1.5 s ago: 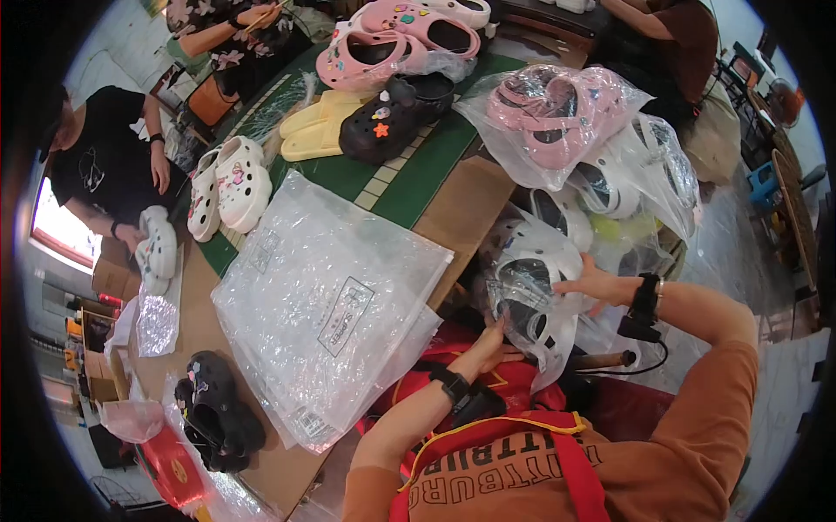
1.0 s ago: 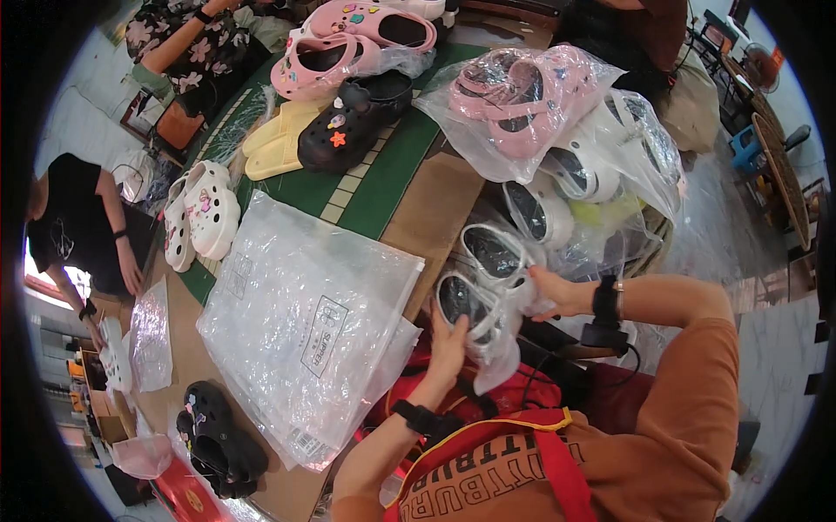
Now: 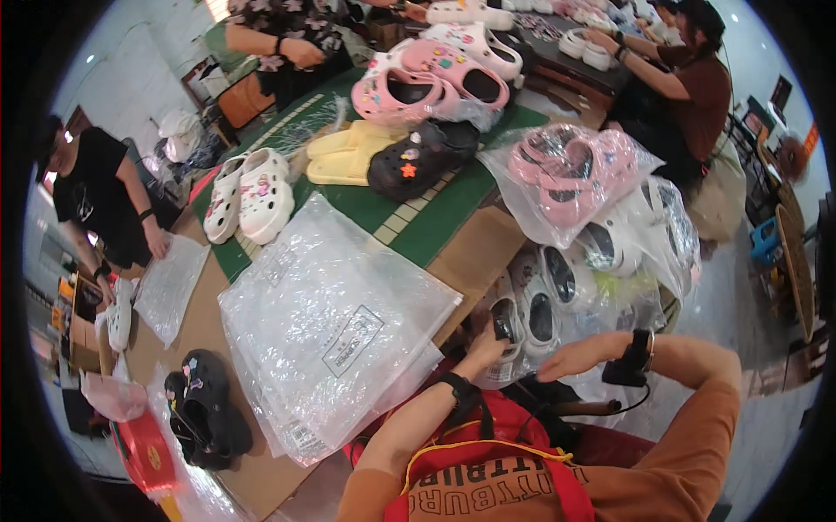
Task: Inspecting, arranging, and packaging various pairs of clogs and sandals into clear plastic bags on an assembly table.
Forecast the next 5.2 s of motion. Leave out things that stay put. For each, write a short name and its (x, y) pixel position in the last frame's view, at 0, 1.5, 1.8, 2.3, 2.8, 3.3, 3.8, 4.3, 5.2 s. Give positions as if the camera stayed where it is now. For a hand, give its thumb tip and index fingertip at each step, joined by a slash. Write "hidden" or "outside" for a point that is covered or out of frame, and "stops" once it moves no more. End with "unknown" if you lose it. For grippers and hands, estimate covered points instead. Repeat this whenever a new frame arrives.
bagged pair of white clogs: (525, 316) (506, 337) stops
pair of white clogs with colorful charms: (249, 196) (249, 196) (249, 196) (249, 196) (249, 196) (249, 196) (247, 200) (230, 208) (187, 229)
left hand: (511, 345)/(489, 315) (509, 428)/(504, 422) (474, 432)/(475, 396) (372, 389)/(361, 355) (322, 348)/(315, 318) (266, 325)/(243, 312) unknown
right hand: (542, 381)/(540, 379) (352, 228)/(336, 222) (406, 177)/(398, 175) (423, 157)/(426, 144) (374, 143)/(372, 142) (226, 157)/(237, 153) (260, 189)/(256, 174) (232, 183)/(231, 169) (188, 214)/(186, 214)

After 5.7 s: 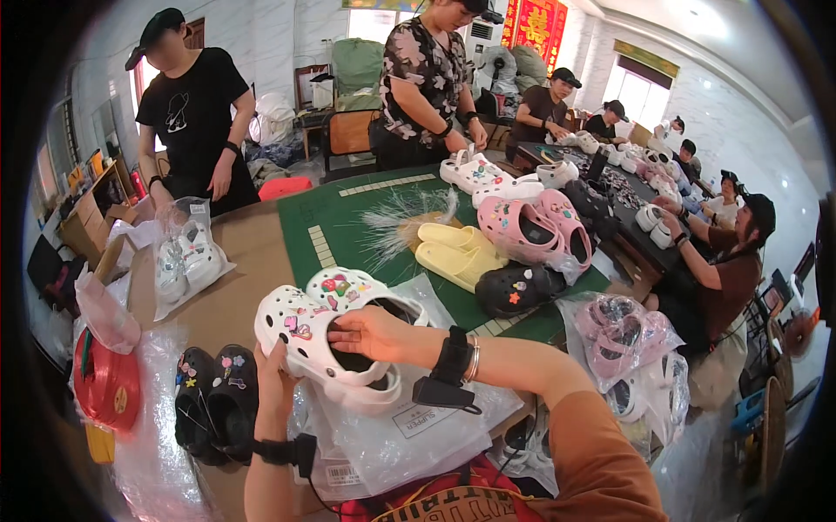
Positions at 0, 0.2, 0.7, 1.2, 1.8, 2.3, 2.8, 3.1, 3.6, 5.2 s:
pair of white clogs with colorful charms: (334, 333) (351, 349) (356, 348) (354, 346) (343, 342) (310, 368) (321, 361) (321, 359) (322, 365) (320, 374)
clear plastic bag with SLIPPER label: (411, 391) (411, 391) (411, 391) (411, 391) (411, 391) (401, 370) (411, 370) stops
left hand: (279, 341)/(272, 328) (292, 360)/(280, 342) (339, 353)/(327, 338) (354, 358)/(334, 359) (336, 347)/(322, 351) (306, 377)/(291, 368) (322, 374)/(295, 362) (321, 372)/(294, 364) (318, 376)/(296, 372) (316, 382)/(292, 374)
right hand: (339, 318)/(332, 321) (360, 342)/(347, 337) (445, 403)/(435, 386) (419, 374)/(411, 348) (451, 427)/(429, 403) (444, 407)/(432, 391) (467, 438)/(448, 423) (477, 423)/(462, 407) (470, 422)/(465, 417) (503, 405)/(495, 404)

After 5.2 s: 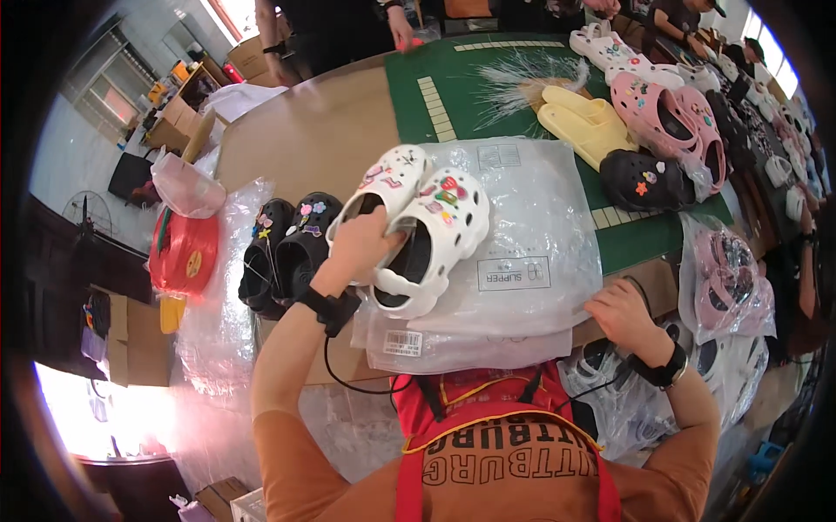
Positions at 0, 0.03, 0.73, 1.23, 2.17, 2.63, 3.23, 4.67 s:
pair of white clogs with colorful charms: (411, 226) (412, 227) (380, 199) (500, 349) (477, 277) (487, 257) (486, 267) (511, 165)
clear plastic bag with SLIPPER label: (512, 241) (512, 242) (520, 228) (498, 197) (526, 183) (533, 197) (528, 202) (510, 129)
left hand: (403, 233)/(379, 222) (406, 237)/(380, 225) (337, 221)/(354, 196) (427, 339)/(456, 313) (466, 289)/(443, 277) (481, 283)/(462, 263) (420, 242)/(421, 229) (337, 57)/(342, 59)
right hand: (599, 312)/(591, 306) (596, 312)/(590, 307) (613, 277)/(604, 249) (588, 266)/(584, 218) (560, 306)/(528, 286) (566, 307)/(561, 291) (555, 317)/(565, 292) (663, 52)/(659, 59)

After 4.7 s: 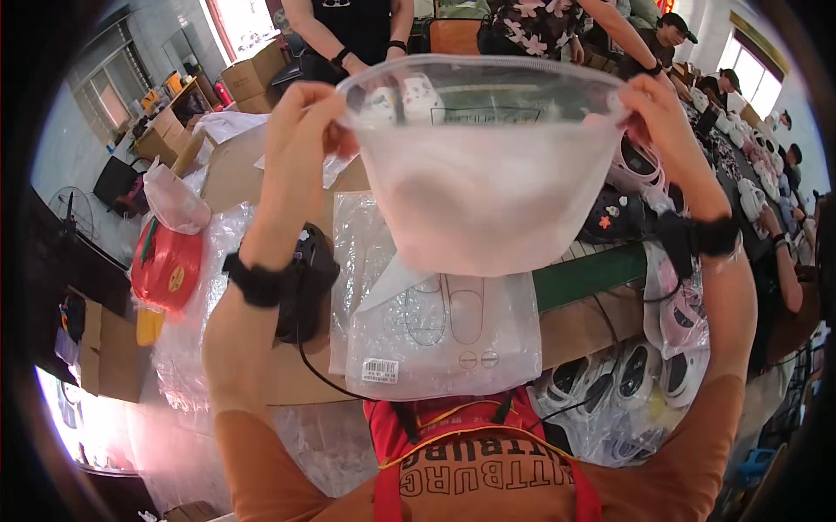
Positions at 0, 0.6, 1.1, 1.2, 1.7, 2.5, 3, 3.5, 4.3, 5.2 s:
pair of white clogs with colorful charms: (481, 202) (444, 235) (437, 266) (438, 263) (446, 252) (454, 238) stops
clear plastic bag with SLIPPER label: (481, 170) (441, 256) (435, 284) (437, 279) (448, 281) (453, 272) (457, 266) (461, 267) (487, 272) (471, 263)
left hand: (336, 96)/(340, 99) (321, 265)/(321, 268) (419, 393)/(439, 376) (428, 386)/(446, 368) (462, 324)/(489, 304) (434, 305)/(455, 281) (438, 309)/(462, 285) (409, 379)/(426, 364) (495, 365)/(519, 337) (430, 341)/(436, 337)
right hand: (623, 95)/(620, 101) (543, 308)/(540, 305) (503, 374)/(502, 362) (506, 373)/(506, 360) (499, 385)/(498, 374) (523, 367)/(524, 357) (544, 344)/(543, 334) (545, 346)/(543, 342) (532, 347)/(529, 335) (543, 338)/(540, 329)

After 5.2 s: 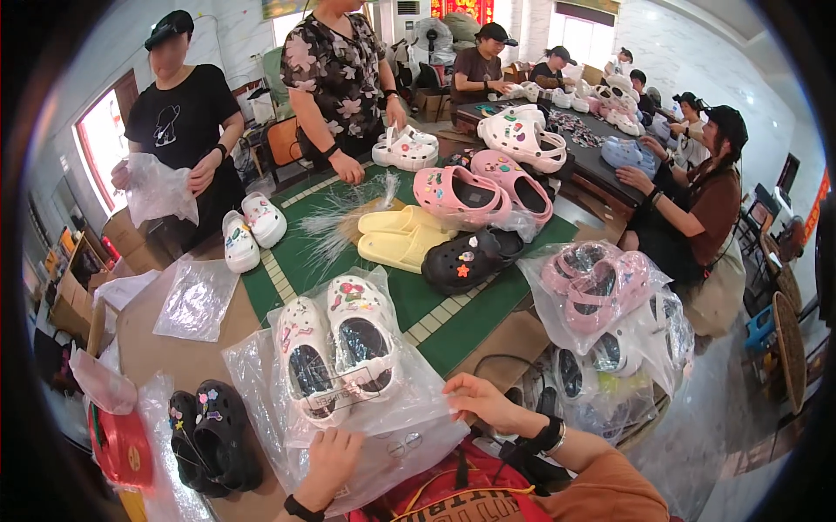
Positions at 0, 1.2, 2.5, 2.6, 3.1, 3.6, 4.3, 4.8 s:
pair of white clogs with colorful charms: (336, 346) (336, 346) (331, 368) (333, 369) (333, 366) (352, 379) (525, 370) (581, 440)
clear plastic bag with SLIPPER label: (353, 368) (342, 374) (341, 393) (345, 395) (334, 387) (347, 399) (517, 389) (567, 440)
left hand: (355, 446)/(358, 441) (342, 447)/(345, 435) (373, 456)/(367, 448) (376, 455)/(369, 444) (269, 438)/(257, 419) (275, 414)/(279, 402) (381, 428)/(394, 419) (477, 404)/(494, 406)
right hand: (448, 402)/(443, 395) (399, 398)/(392, 405) (367, 410)/(356, 429) (372, 424)/(369, 430) (350, 440)/(342, 447) (375, 466)/(360, 448) (505, 468)/(502, 445) (566, 486)/(562, 473)

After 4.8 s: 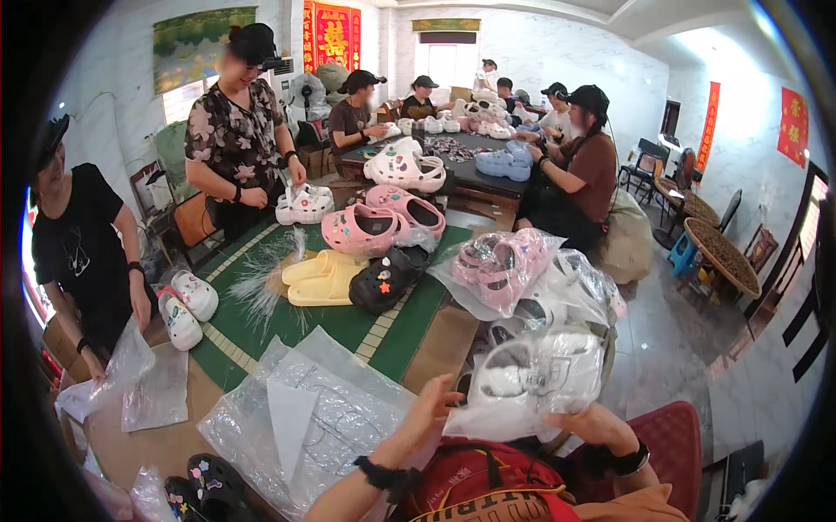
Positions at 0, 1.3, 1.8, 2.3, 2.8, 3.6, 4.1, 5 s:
pair of white clogs with colorful charms: (538, 369) (502, 379) (525, 369) (529, 371) (527, 362) (517, 381) (525, 372) (563, 261)
clear plastic bag with SLIPPER label: (529, 380) (499, 390) (531, 379) (538, 378) (537, 369) (524, 383) (537, 373) (565, 250)
right hand: (551, 415)/(542, 409) (515, 414)/(498, 397) (560, 367)/(547, 356) (576, 344)/(561, 337) (567, 342)/(567, 337) (570, 363)/(568, 353) (569, 331)/(558, 327) (622, 184)/(604, 164)

